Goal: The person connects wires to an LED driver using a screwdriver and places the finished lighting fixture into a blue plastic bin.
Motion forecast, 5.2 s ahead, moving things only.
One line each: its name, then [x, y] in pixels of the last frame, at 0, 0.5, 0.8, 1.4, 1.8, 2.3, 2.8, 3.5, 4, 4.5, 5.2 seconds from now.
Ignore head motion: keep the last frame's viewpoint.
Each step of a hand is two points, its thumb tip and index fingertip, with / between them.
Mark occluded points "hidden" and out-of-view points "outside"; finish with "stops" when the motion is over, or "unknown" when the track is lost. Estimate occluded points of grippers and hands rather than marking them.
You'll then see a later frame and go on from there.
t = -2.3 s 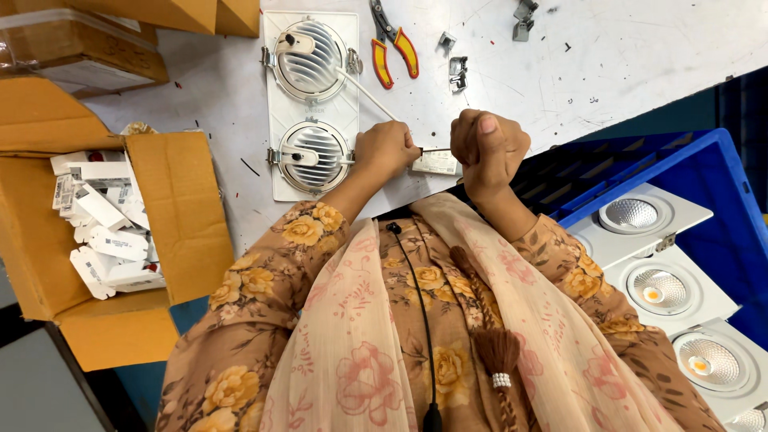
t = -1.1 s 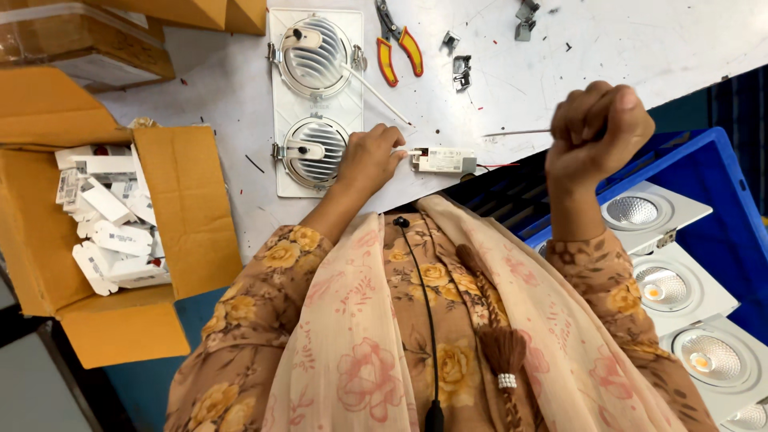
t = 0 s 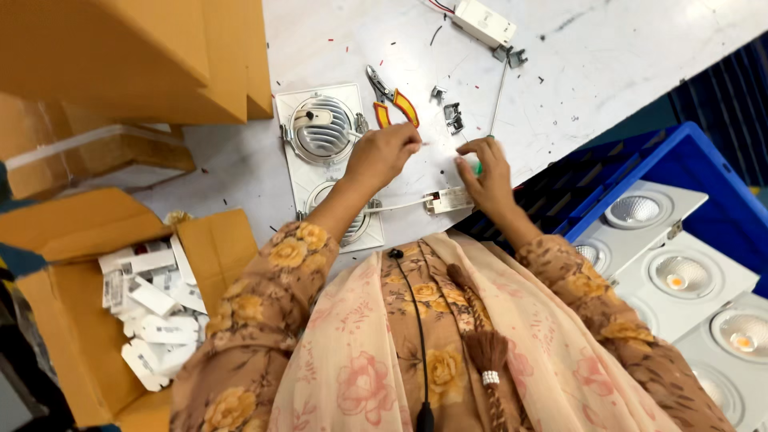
green-handled screwdriver: [490, 134] [504, 113] stops
white LED driver with red and black leads: [484, 23] [484, 23] [484, 23] [497, 15] [505, 22] [444, 155] [426, 152] stops
right hand: [457, 162]/[461, 150] [432, 150]/[433, 142] [431, 153]/[430, 155] [489, 36]/outside [506, 52]/[526, 2] [463, 175]/[470, 143] [477, 157]/[479, 141] [426, 150]/[425, 146] [441, 128]/[439, 122] [428, 148]/[427, 150] [430, 150]/[436, 153]

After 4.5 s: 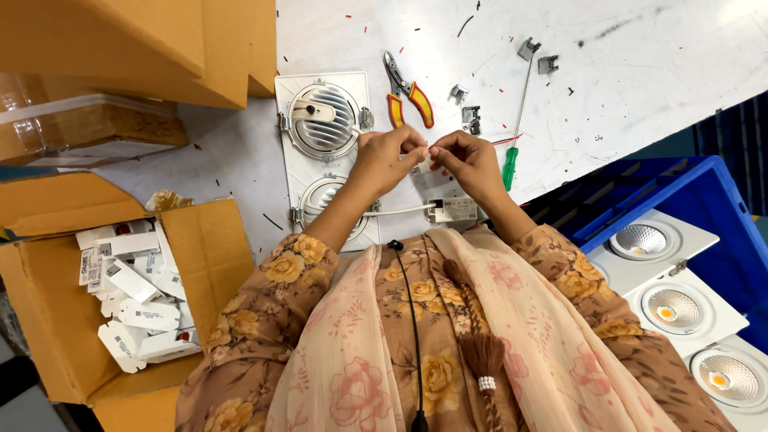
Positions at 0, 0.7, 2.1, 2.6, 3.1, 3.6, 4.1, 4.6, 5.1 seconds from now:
green-handled screwdriver: [517, 130] [517, 130] [516, 130] [543, 131] [521, 122] [525, 148] [438, 161] stops
white lamp cable: [372, 140] [372, 142] [363, 150] stops
left hand: [428, 154]/[420, 148] [432, 156]/[426, 150] [410, 159]/[406, 161] [402, 162]/[399, 161] [404, 163]/[402, 162] [411, 166]/[408, 166] [410, 161]/[408, 161] [413, 165]/[411, 160] [409, 168]/[407, 164]
right hand: [435, 152]/[435, 152] [438, 154]/[443, 158] [500, 164]/[516, 149] [565, 159]/[573, 151] [564, 117]/[591, 97] [546, 134]/[565, 114] [424, 165]/[428, 159] [429, 166]/[436, 174] [427, 170]/[425, 154]

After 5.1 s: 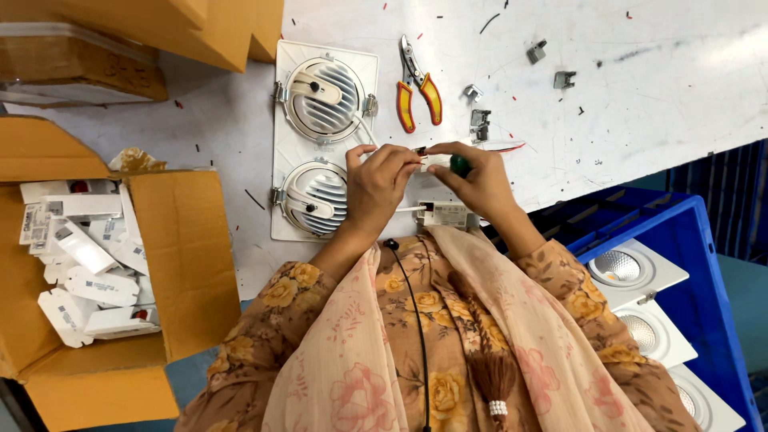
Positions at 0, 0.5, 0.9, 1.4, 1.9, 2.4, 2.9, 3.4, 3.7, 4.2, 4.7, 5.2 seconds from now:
green-handled screwdriver: [461, 166] [452, 167] [478, 172] [467, 183] [472, 186] [469, 186] [471, 183] [467, 184] [460, 176] [494, 180] [511, 157] [483, 157]
right hand: [435, 169]/[434, 151] [432, 165]/[436, 164] [448, 172]/[446, 172] [438, 170]/[439, 163] [448, 173]/[444, 183] [439, 173]/[438, 163] [445, 169]/[444, 182] [435, 175]/[439, 162] [436, 176]/[439, 172] [484, 148]/[478, 165] [574, 151]/[531, 174] [536, 148]/[504, 174]

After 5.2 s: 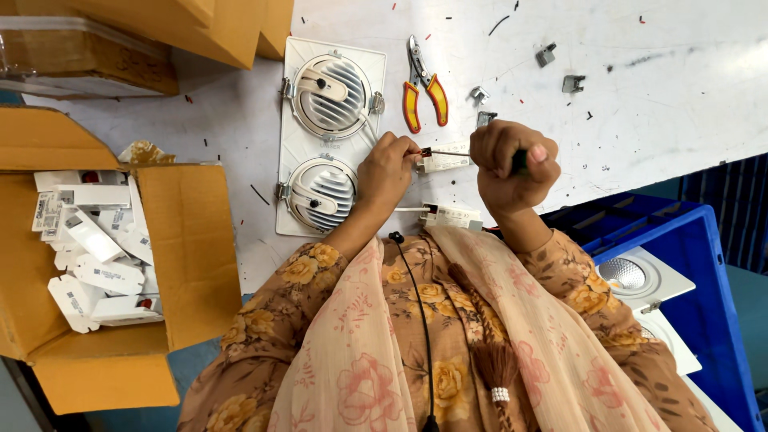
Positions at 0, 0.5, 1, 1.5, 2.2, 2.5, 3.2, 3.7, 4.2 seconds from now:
green-handled screwdriver: [486, 157] [471, 161] [485, 164] [484, 164] [480, 168] stops
right hand: [539, 149]/[507, 175] [517, 155]/[492, 180] [539, 157]/[509, 182] [538, 156]/[508, 181] [528, 163]/[504, 188] [523, 168]/[502, 191] [520, 171]/[500, 195] [522, 170]/[503, 194] [527, 169]/[506, 194]

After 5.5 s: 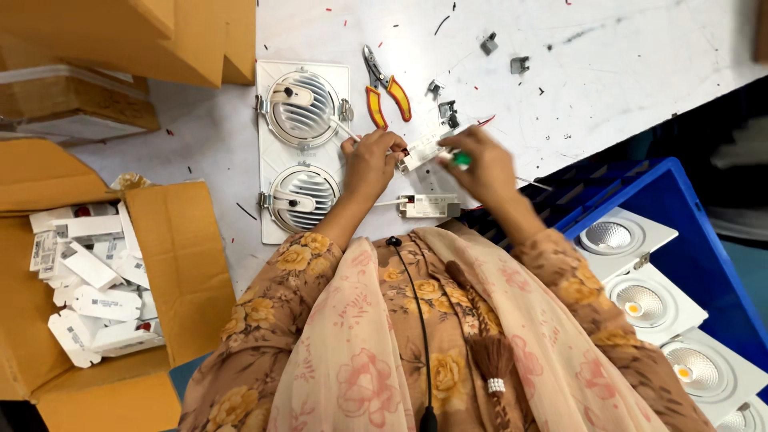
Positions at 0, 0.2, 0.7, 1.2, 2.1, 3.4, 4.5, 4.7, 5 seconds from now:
green-handled screwdriver: [482, 167] [458, 168] [463, 173] [472, 176] [474, 181] [474, 182] [483, 168] [479, 168] [475, 170]
white LED driver with red and black leads: [428, 149] [418, 161] [425, 161] [430, 162] [429, 165] stops
right hand: [438, 161]/[443, 148] [415, 173]/[414, 145] [414, 179]/[422, 147] [421, 179]/[429, 147] [421, 182]/[429, 151] [424, 184]/[431, 151] [545, 158]/[505, 182] [541, 158]/[502, 184] [537, 159]/[498, 184]

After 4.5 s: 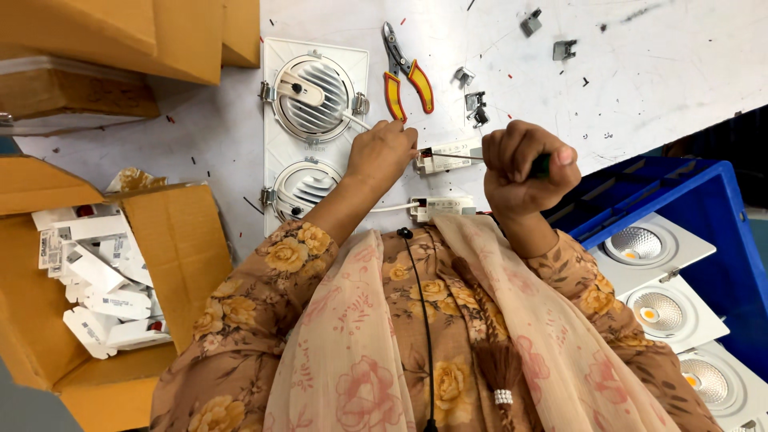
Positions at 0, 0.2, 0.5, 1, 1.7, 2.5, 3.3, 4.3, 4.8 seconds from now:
green-handled screwdriver: [498, 161] [494, 161] [489, 163] [479, 170] [475, 153] [493, 169] [493, 138] [465, 150] [548, 113]
white lamp cable: [364, 125] [364, 125] [364, 126] hidden hidden [358, 121] [358, 122] [354, 119] [382, 120]
left hand: [415, 155]/[408, 144] [414, 154]/[407, 144] [414, 155]/[407, 146] [410, 155]/[402, 150] [406, 152]/[400, 146] [407, 150]/[405, 145] [406, 147]/[410, 145] [402, 145]/[404, 147] [405, 156]/[405, 139]
right hand: [568, 152]/[523, 177] [564, 152]/[519, 178] [559, 153]/[514, 178] [509, 173]/[478, 194] [505, 159]/[471, 167] [444, 166]/[447, 140] [564, 115]/[511, 146] [517, 139]/[481, 166] [530, 131]/[530, 138]

